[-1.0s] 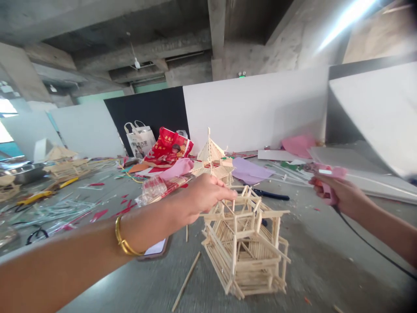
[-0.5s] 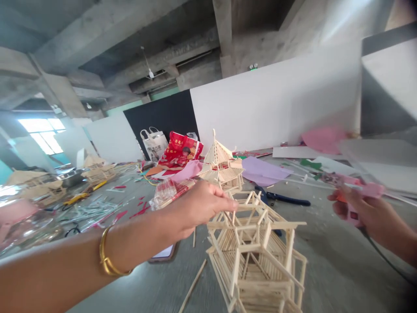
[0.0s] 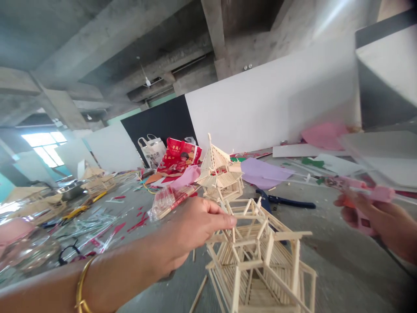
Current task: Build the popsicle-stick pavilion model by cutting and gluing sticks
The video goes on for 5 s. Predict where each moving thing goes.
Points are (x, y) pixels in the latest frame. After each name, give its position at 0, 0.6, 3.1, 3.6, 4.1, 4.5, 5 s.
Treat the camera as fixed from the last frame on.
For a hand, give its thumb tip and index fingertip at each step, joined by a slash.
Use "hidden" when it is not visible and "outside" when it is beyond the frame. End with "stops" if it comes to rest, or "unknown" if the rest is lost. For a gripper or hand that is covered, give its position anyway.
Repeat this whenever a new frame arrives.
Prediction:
pink hot glue gun: (362, 197) (363, 196) hidden outside (413, 231) (389, 201) (369, 267)
short wooden stick: (233, 233) (233, 233) hidden hidden hidden outside outside
left hand: (237, 219)/(229, 229) (239, 222)/(230, 231) (291, 287)/(293, 294) (281, 287)/(286, 287) outside unknown

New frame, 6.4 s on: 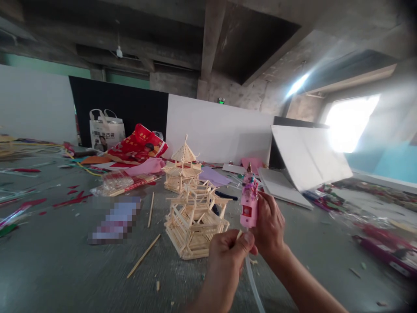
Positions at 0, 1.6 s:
short wooden stick: (239, 235) (240, 221)
left hand: (251, 229)/(253, 254) (250, 221)/(253, 241)

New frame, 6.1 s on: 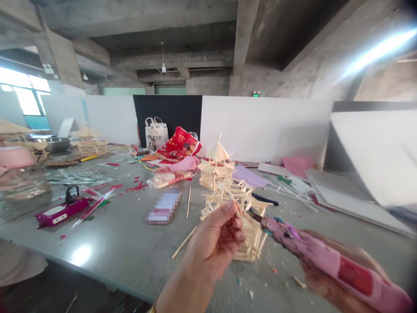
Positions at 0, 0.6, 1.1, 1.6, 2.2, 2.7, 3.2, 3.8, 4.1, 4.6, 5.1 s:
pink hot glue gun: (323, 259) (322, 264) (323, 270) (323, 276) (334, 265) (302, 211) (295, 198) stops
short wooden stick: (235, 207) (242, 209) (243, 209) (242, 212) (237, 208) (218, 173) (236, 185) (234, 189) stops
left hand: (234, 204)/(234, 209) (238, 203)/(240, 206) (240, 202)/(241, 208) (239, 204)/(241, 212) (238, 207)/(237, 214) (224, 168)/(219, 172) (241, 180)/(236, 183) (240, 183)/(233, 185) (240, 185)/(234, 188) (239, 188)/(231, 190) unknown

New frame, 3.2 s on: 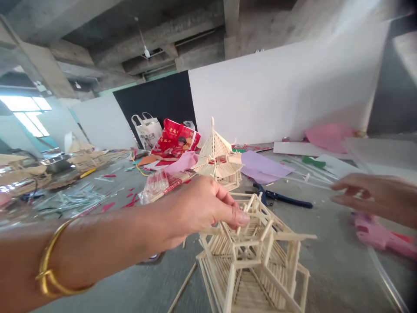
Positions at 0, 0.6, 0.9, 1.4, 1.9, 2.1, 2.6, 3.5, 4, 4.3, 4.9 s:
short wooden stick: (240, 226) (237, 233) (236, 234) (236, 234) (235, 235) stops
left hand: (248, 216)/(241, 217) (248, 222)/(235, 221) (248, 224)/(237, 228) (247, 230)/(232, 229) unknown
right hand: (329, 198)/(333, 190) (306, 204)/(304, 195) (305, 209)/(300, 198) (299, 209)/(295, 199) (301, 215)/(294, 203) (301, 215)/(297, 203) (303, 218)/(296, 205) (303, 221)/(297, 208) (303, 222)/(298, 212) (303, 221)/(297, 212) (279, 235)/(255, 207)

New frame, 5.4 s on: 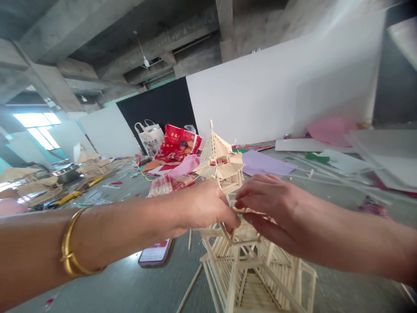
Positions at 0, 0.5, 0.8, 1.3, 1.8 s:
left hand: (239, 226)/(234, 230) (240, 225)/(232, 232) (241, 225)/(237, 232) (226, 205)/(216, 218) (203, 279)/(207, 279)
right hand: (251, 216)/(248, 222) (248, 216)/(247, 223) (253, 215)/(246, 219) (301, 211)/(276, 194) (359, 284)/(339, 264)

